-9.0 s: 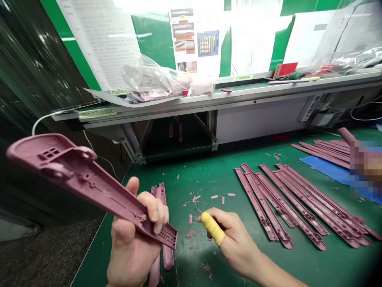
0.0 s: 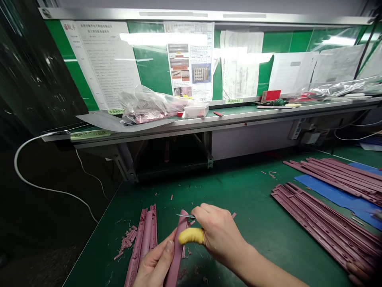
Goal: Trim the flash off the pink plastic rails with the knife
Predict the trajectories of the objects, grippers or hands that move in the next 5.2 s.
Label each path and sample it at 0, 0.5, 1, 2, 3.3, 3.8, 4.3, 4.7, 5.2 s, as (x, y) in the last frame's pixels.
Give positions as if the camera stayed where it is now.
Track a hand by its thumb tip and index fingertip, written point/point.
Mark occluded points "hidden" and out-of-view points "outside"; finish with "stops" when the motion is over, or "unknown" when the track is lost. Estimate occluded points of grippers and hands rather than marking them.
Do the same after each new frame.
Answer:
small red-handled trimming knife: (190, 216) (189, 229) (190, 217) (186, 232) (239, 280) (240, 208) (253, 228) outside (200, 286)
pink plastic rail with rounded end: hidden hidden (160, 248) (157, 265) outside (153, 286) (129, 276) (94, 262) outside
right hand: (184, 228)/(197, 226) (184, 234)/(199, 240) (188, 253)/(189, 231) outside/(185, 249) outside/(234, 284) (252, 218)/(242, 206) (252, 244)/(245, 224) outside outside

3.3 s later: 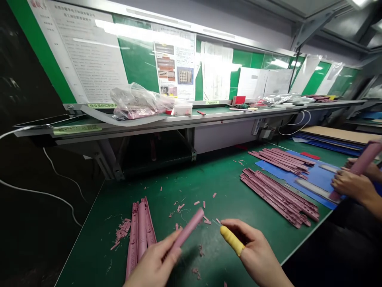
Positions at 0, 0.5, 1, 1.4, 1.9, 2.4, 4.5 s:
small red-handled trimming knife: (223, 225) (221, 180) (230, 188) (196, 252) (200, 230) (198, 237) (195, 231)
pink plastic rail with rounded end: (174, 247) (167, 237) (157, 223) (144, 205) (102, 214) (131, 237) (135, 227)
right hand: (223, 232)/(219, 229) (229, 185)/(222, 179) (230, 198)/(226, 186) (196, 258)/(190, 260) (196, 239)/(191, 244) (173, 249)/(178, 259) (190, 252)/(184, 233)

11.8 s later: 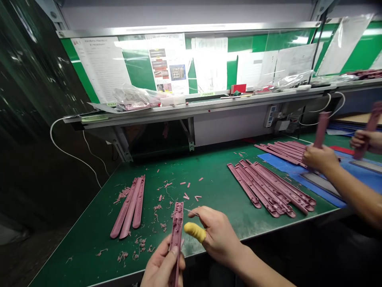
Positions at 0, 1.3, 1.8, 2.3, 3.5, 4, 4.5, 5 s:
small red-handled trimming knife: (193, 213) (195, 221) (191, 228) (194, 237) outside (207, 269) (192, 278) outside
pink plastic rail with hinge lugs: hidden hidden hidden (170, 258) (100, 247) (144, 255) (136, 244) (115, 285)
right hand: (189, 227)/(191, 219) (184, 224)/(188, 234) (184, 236)/(190, 252) (194, 240)/(187, 234) outside (187, 283)/(196, 286) outside/(194, 284) (196, 286)/outside

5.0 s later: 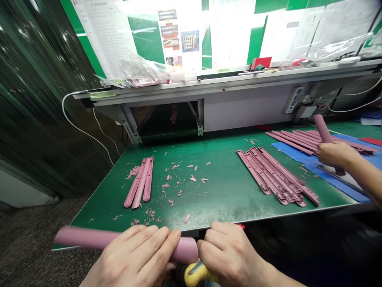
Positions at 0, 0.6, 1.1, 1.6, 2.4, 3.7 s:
small red-handled trimming knife: (198, 265) (196, 247) (203, 245) (191, 253) (176, 262) (185, 280)
pink plastic rail with hinge lugs: (128, 243) (133, 241) (136, 240) (149, 219) (164, 227) (169, 223)
right hand: (203, 253)/(210, 263) (200, 245)/(203, 246) (197, 262)/(198, 241) outside/(197, 268) outside/(185, 274) (193, 286)/(183, 269)

